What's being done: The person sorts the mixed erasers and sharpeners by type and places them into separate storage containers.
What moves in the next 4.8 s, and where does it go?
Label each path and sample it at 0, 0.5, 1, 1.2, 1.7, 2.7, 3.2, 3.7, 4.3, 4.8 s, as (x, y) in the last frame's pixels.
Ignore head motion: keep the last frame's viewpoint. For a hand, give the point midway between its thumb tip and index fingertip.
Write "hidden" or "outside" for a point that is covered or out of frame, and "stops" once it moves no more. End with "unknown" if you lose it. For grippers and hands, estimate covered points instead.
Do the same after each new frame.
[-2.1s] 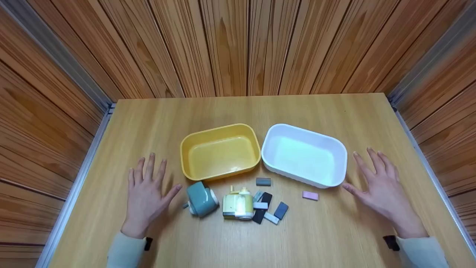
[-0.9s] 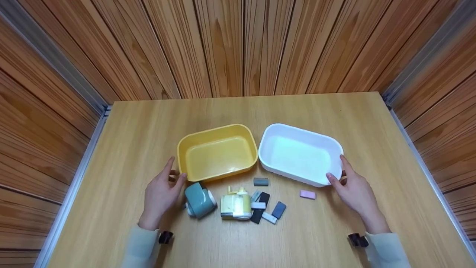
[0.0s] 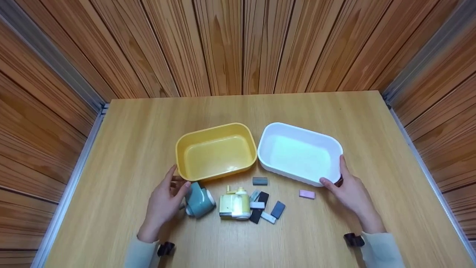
teal pencil sharpener: (199, 199) (199, 199) (199, 199) (199, 199) (199, 199) (199, 199) (198, 199) (197, 196) (196, 174) (196, 150)
left hand: (186, 173) (189, 184) (193, 188) (196, 190) (201, 198) (200, 200) (200, 200) (199, 196) (197, 175) (197, 153)

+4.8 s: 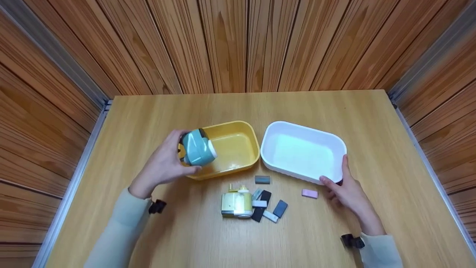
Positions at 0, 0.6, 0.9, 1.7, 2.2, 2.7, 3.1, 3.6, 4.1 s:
teal pencil sharpener: (199, 147) (212, 134) (227, 131) (240, 142) (244, 146) stops
left hand: (200, 150) (212, 137) (228, 132) (240, 142) (245, 146) (246, 147) (245, 146) (243, 143) (235, 151)

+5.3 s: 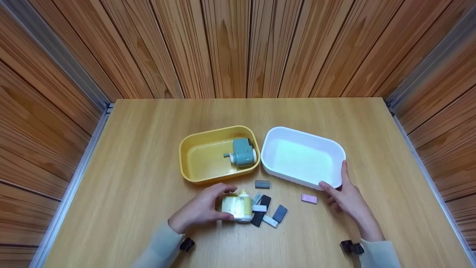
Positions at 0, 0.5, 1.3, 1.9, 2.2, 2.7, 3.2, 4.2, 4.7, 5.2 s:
yellow pencil sharpener: (237, 207) (237, 207) (237, 207) (236, 209) (234, 205) (230, 196) (224, 177) (220, 152) stops
left hand: (240, 202) (240, 209) (240, 209) (239, 210) (238, 206) (234, 199) (226, 181) (222, 155) stops

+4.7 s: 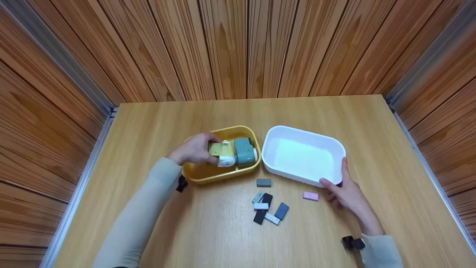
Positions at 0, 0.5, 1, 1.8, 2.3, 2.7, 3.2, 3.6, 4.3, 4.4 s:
yellow pencil sharpener: (222, 152) (222, 155) (219, 159) (217, 161) stops
left hand: (223, 154) (222, 156) (218, 162) (219, 157) (221, 148) (213, 150) (199, 159) (188, 163) (190, 168) (191, 168)

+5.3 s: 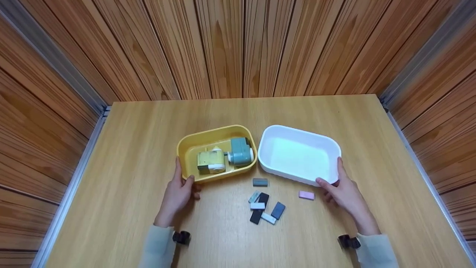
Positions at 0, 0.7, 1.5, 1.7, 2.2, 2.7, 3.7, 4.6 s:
pink eraser: (306, 195) (306, 195) (306, 195) (307, 196) (305, 196) (305, 199) (303, 202) (302, 186)
right hand: (333, 168) (323, 182) (311, 193) (309, 195) (309, 198) (307, 199) (304, 202) (304, 187)

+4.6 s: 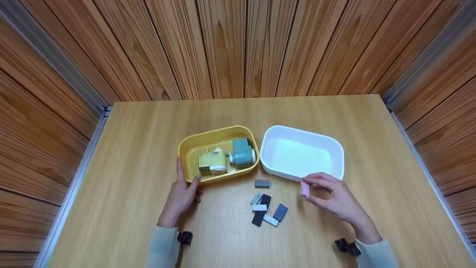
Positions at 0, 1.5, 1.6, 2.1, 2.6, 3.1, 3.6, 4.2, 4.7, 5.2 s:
pink eraser: (305, 188) (290, 145) (288, 144) (283, 142) (279, 141) (275, 148) (272, 149) (277, 152) stops
right hand: (306, 189) (292, 147) (290, 146) (285, 143) (280, 142) (277, 147) (273, 147) (278, 152) (280, 146) (284, 143)

